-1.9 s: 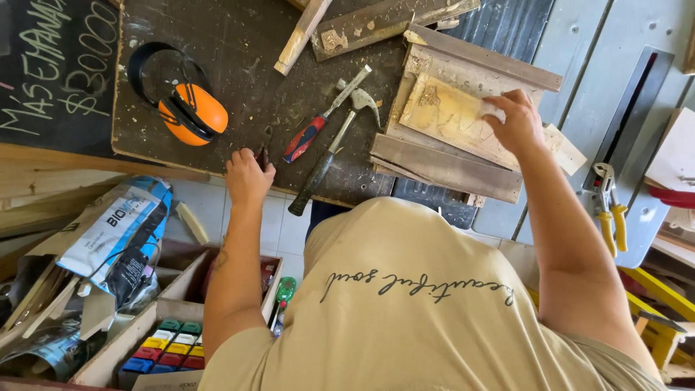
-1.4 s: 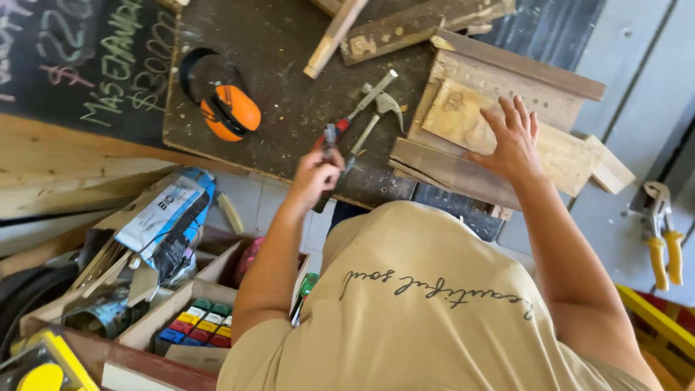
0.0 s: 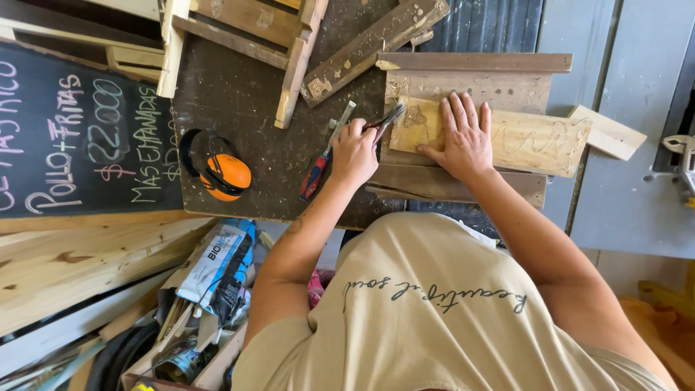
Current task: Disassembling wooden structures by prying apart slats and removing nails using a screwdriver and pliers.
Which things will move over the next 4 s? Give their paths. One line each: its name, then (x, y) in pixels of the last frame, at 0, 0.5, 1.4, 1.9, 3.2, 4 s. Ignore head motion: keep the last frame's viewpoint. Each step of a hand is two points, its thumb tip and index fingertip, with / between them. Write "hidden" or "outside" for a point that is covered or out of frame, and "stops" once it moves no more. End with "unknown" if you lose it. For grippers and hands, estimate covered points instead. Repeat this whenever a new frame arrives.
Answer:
red-handled cutting pliers: (382, 122) (382, 121) (377, 123) (382, 125) (380, 114) (412, 127)
left hand: (373, 147)/(372, 136) (373, 146)/(371, 137) (376, 146)/(373, 149) (385, 150)/(373, 151) (367, 122)/(360, 123) (403, 150)/(377, 148)
right hand: (417, 152)/(444, 101) (417, 152)/(443, 101) (417, 153)/(444, 101) (418, 153)/(444, 103) (415, 153)/(442, 103) (430, 147)/(455, 89)

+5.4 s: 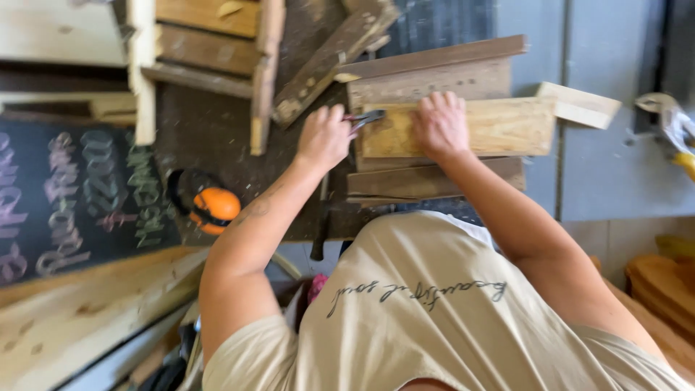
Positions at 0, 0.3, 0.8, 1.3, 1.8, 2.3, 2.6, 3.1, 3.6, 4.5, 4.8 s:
red-handled cutting pliers: (363, 118) (359, 123) (365, 119) (362, 119) (362, 122) (369, 113) (386, 143) (407, 185) (366, 185) (449, 99) (452, 98)
wide pale plank with one orange-brown face: (457, 128) (457, 128) (457, 128) (457, 128) (457, 128) (457, 128) (457, 128) (457, 128) (440, 125) (417, 143) (421, 148)
left hand: (353, 133)/(342, 131) (356, 143)/(343, 141) (362, 140)/(349, 145) (355, 148)/(344, 147) (355, 148)/(345, 145) (359, 148)/(348, 143) (379, 176)/(369, 178) (399, 214)/(403, 214) (364, 208)/(372, 204) (436, 119)/(430, 109) (437, 114)/(432, 108)
right hand: (411, 118)/(425, 116) (406, 118)/(420, 115) (405, 116)/(422, 115) (405, 117)/(422, 115) (405, 121)/(420, 119) (406, 114)/(420, 116) (423, 105)/(411, 118) (477, 118)/(467, 138) (524, 119)/(529, 122) (468, 149)/(471, 117) (468, 151)/(470, 117)

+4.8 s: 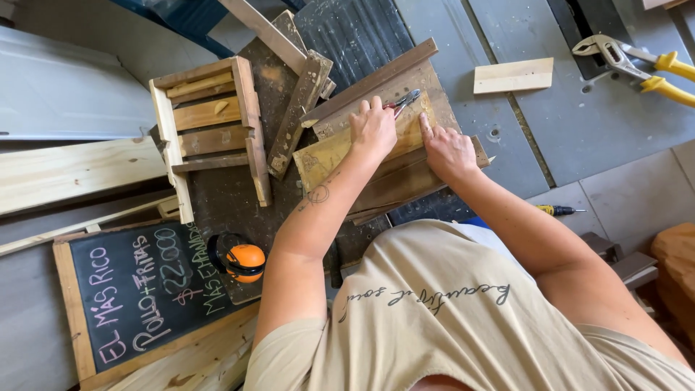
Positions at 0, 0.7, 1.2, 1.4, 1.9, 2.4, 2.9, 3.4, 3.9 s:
red-handled cutting pliers: (400, 104) (395, 119) (399, 122) (397, 123) (397, 125) (392, 119) (399, 120) (385, 102) (401, 145)
left hand: (391, 121)/(387, 119) (379, 136)/(379, 135) (400, 151)/(390, 155) (403, 154)/(390, 155) (398, 152)/(385, 158) (386, 140)/(379, 137) (391, 151)/(390, 149) (386, 134)/(378, 136) (381, 164)/(379, 160)
right hand: (432, 144)/(422, 114) (430, 144)/(419, 118) (433, 148)/(419, 118) (437, 148)/(421, 119) (431, 146)/(420, 119) (427, 142)/(421, 119) (431, 144)/(421, 118) (432, 146)/(419, 117) (420, 118)/(420, 132)

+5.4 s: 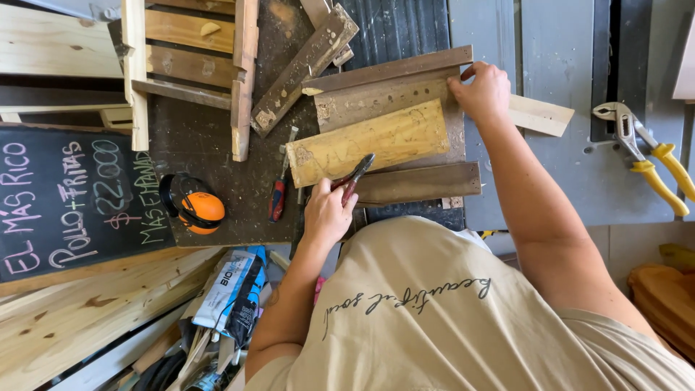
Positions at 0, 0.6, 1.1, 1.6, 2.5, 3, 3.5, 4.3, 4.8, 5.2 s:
red-handled cutting pliers: (354, 177) (356, 176) (364, 172) (367, 165) (356, 141) (346, 131) (351, 136) (284, 162) (254, 164) (253, 171)
wide pale plank with one orange-brown face: (368, 143) (368, 143) (368, 143) (368, 143) (368, 143) (368, 143) (368, 143) (366, 138) (358, 162) (367, 183)
left hand: (355, 196)/(346, 194) (357, 196)/(348, 197) (363, 192)/(354, 190) (366, 185)/(355, 185) (359, 160)/(367, 157) (352, 141)/(360, 147) (357, 155)/(362, 151) (297, 171)/(296, 163) (271, 171)/(280, 178) (276, 182)/(279, 181)
right hand: (450, 78)/(465, 82) (444, 75)/(468, 78) (457, 80)/(467, 79) (453, 74)/(466, 77) outside unknown

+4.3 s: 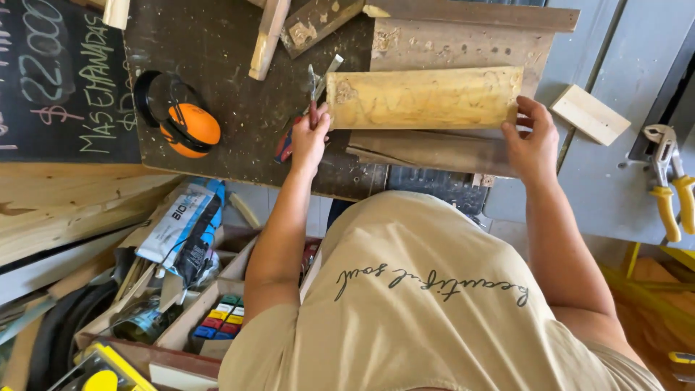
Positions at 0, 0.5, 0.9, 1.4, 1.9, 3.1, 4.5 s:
red-handled cutting pliers: (315, 100) (291, 92) (283, 100) (311, 116) hidden (307, 142) hidden
wide pale plank with one orange-brown face: (424, 99) (419, 121) (416, 147) (443, 129) (399, 180) (235, 107) (235, 108)
narrow dark worn wooden slat: (329, 18) (329, 18) (329, 18) (329, 18) (329, 18) (329, 18) (504, 87)
left hand: (327, 115)/(325, 105) (308, 107)/(315, 119) (306, 122)/(309, 121) (311, 143)/(304, 139) (328, 210)/(295, 150) (262, 154)/(220, 150) (352, 125)/(334, 104)
right hand: (504, 127)/(523, 100) (543, 108)/(545, 111) (542, 128)/(535, 133) (546, 152)/(545, 172) (500, 147)/(497, 163) (431, 170)/(439, 161) (485, 107)/(492, 85)

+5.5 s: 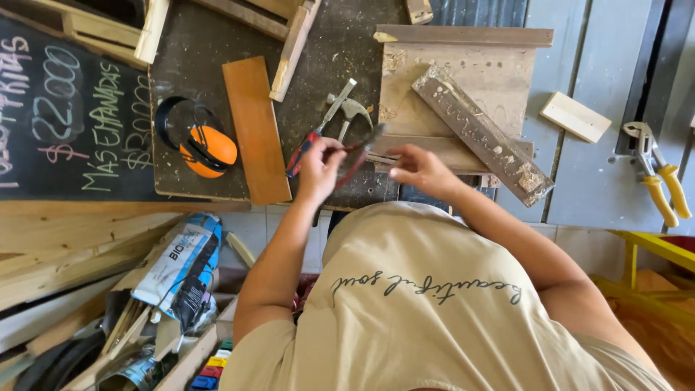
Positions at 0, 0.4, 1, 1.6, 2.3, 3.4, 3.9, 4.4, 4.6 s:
red-handled cutting pliers: (359, 150) (398, 158) (391, 90) (403, 91) (401, 89) (405, 154) (374, 142) (377, 154) (381, 149)
narrow dark worn wooden slat: (482, 135) (482, 135) (482, 135) (482, 135) (482, 135) (482, 135) (489, 139) (526, 98) (500, 120)
left hand: (346, 154)/(342, 149) (397, 182)/(382, 181) (377, 107)/(365, 106) (389, 117)/(381, 116) (377, 124)/(376, 119) (390, 181)/(390, 186) (375, 172)/(373, 182) (378, 183)/(379, 190) (380, 181)/(380, 183)
right hand: (393, 173)/(392, 152) (383, 169)/(380, 157) (424, 115)/(453, 75) (425, 115)/(453, 76) (426, 115)/(454, 77) (425, 142)/(430, 138) (456, 142)/(480, 126) (535, 94)/(535, 94) (513, 121)/(513, 125)

